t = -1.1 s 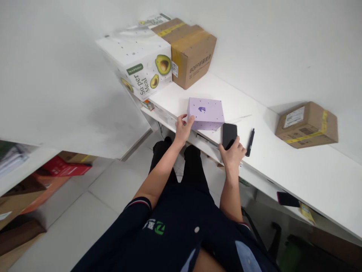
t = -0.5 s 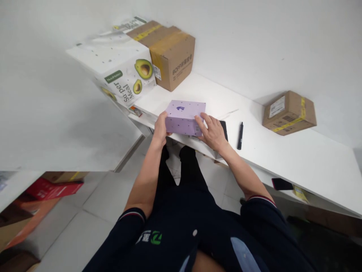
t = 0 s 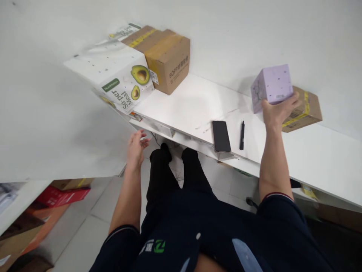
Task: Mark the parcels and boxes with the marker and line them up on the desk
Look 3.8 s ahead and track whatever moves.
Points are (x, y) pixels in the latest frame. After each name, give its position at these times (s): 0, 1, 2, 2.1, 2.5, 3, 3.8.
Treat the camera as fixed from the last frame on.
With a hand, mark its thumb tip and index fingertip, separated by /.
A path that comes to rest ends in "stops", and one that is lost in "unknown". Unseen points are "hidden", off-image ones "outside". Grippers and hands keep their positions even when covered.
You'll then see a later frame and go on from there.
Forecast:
small purple box: (272, 87) (268, 101) stops
white Super Meal avocado box: (113, 76) (115, 76) (174, 107) (189, 113) (191, 111) (190, 110) (188, 109)
left hand: (141, 129)/(144, 130) (86, 71)/(104, 82) (133, 115)/(142, 107) unknown
right hand: (261, 107)/(294, 94) (234, 131)/(241, 125) (195, 133)/(209, 113) (205, 134)/(215, 119) (210, 130)/(220, 117) (201, 124)/(211, 117) (216, 126)/(214, 126)

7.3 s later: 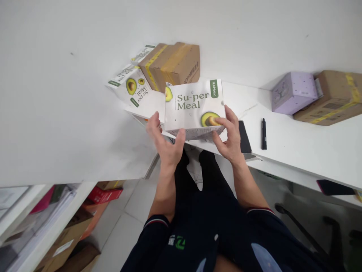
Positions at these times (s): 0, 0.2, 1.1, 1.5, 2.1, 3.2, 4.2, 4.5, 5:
black smartphone: (243, 137) (243, 137) (243, 137) (243, 137) (243, 137) (243, 137) (238, 134) (235, 138) (217, 153)
black marker pen: (264, 134) (264, 134) (264, 129) (289, 116) (237, 93) (282, 109) (258, 132) stops
white Super Meal avocado box: (195, 108) (194, 107) (199, 106) (198, 107) (194, 107) (200, 104) (203, 101) stops
left hand: (183, 130)/(158, 113) (193, 125)/(182, 116) (187, 110)/(178, 93) (187, 108)/(181, 97) (187, 110)/(184, 101) (190, 102)/(187, 96) (197, 146)/(193, 139) (225, 151)/(223, 147) (206, 156)/(213, 151)
right hand: (215, 133)/(214, 120) (214, 131)/(214, 116) (258, 132)/(263, 124) (276, 112)/(273, 103) (215, 99)/(211, 100) (264, 103)/(262, 94) (230, 145)/(243, 128) (229, 149)/(245, 132) (226, 159)/(227, 148)

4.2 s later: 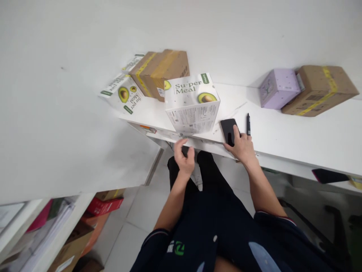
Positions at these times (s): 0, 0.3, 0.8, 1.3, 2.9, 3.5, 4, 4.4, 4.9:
black smartphone: (230, 131) (227, 135) (209, 151) (198, 143) (224, 139) (227, 130) (230, 134) stops
white Super Meal avocado box: (192, 103) (192, 103) (192, 103) (192, 103) (192, 103) (192, 103) (190, 105) (196, 105) (212, 101)
left hand: (190, 146)/(186, 140) (218, 149)/(217, 145) (200, 155)/(207, 150) (184, 147)/(194, 143) (219, 150)/(223, 144) (175, 134)/(171, 132) (172, 131)/(179, 130) (176, 127)/(180, 128) (176, 114)/(178, 112)
right hand: (224, 143)/(235, 126) (223, 147)/(237, 129) (219, 156)/(220, 146) (209, 147)/(212, 141) (211, 160)/(229, 137) (222, 139)/(231, 129) (189, 102)/(187, 76) (198, 109)/(195, 85) (221, 118)/(220, 80)

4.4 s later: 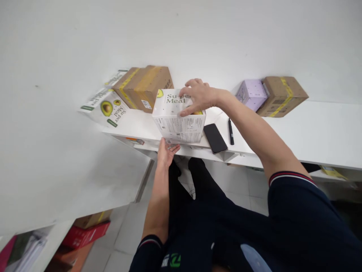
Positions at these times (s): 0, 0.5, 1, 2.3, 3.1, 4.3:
white Super Meal avocado box: (180, 115) (194, 111) (241, 96) (237, 93) stops
brown carton with wide yellow tape: (153, 86) (153, 86) (153, 86) (153, 86) (158, 87) (169, 120)
left hand: (163, 136)/(168, 138) (162, 125)/(165, 122) (181, 133)/(178, 129) (169, 145)/(165, 142) (159, 102)/(142, 88) (149, 133)/(141, 122)
right hand: (181, 118)/(177, 97) (203, 125)/(198, 92) (230, 111)/(258, 97) (235, 135)/(232, 133) (245, 132)/(244, 134) (203, 121)/(203, 115)

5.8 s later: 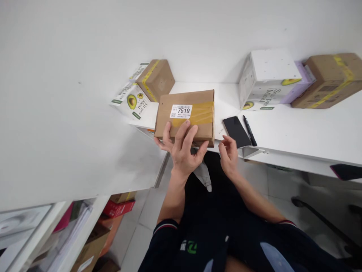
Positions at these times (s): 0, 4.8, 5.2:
brown carton with wide yellow tape: (186, 118) (190, 109) (191, 104)
left hand: (208, 142)/(195, 129) (179, 128)/(166, 111) (186, 125)/(183, 115)

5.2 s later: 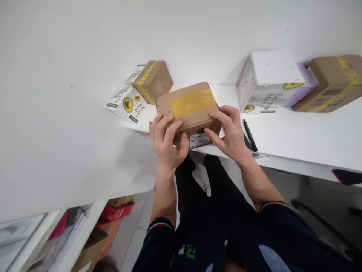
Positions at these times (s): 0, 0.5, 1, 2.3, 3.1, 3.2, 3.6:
black marker pen: (250, 135) (250, 135) (248, 131) (245, 80) (264, 86) (280, 98) (259, 130)
brown carton with wide yellow tape: (188, 113) (186, 114) (188, 112) (186, 115) (187, 115) (189, 115) (190, 105)
left hand: (183, 134)/(181, 123) (192, 137)/(191, 127) (193, 135)/(192, 126) (196, 128)/(192, 120) (195, 127)/(191, 119) (195, 127)/(191, 118) (199, 118)/(190, 104)
right hand: (206, 131)/(208, 115) (206, 137)/(205, 123) (246, 128)/(248, 124) (207, 99)/(204, 103) (225, 96)/(217, 95) (246, 98)/(238, 92) (260, 128)/(251, 121)

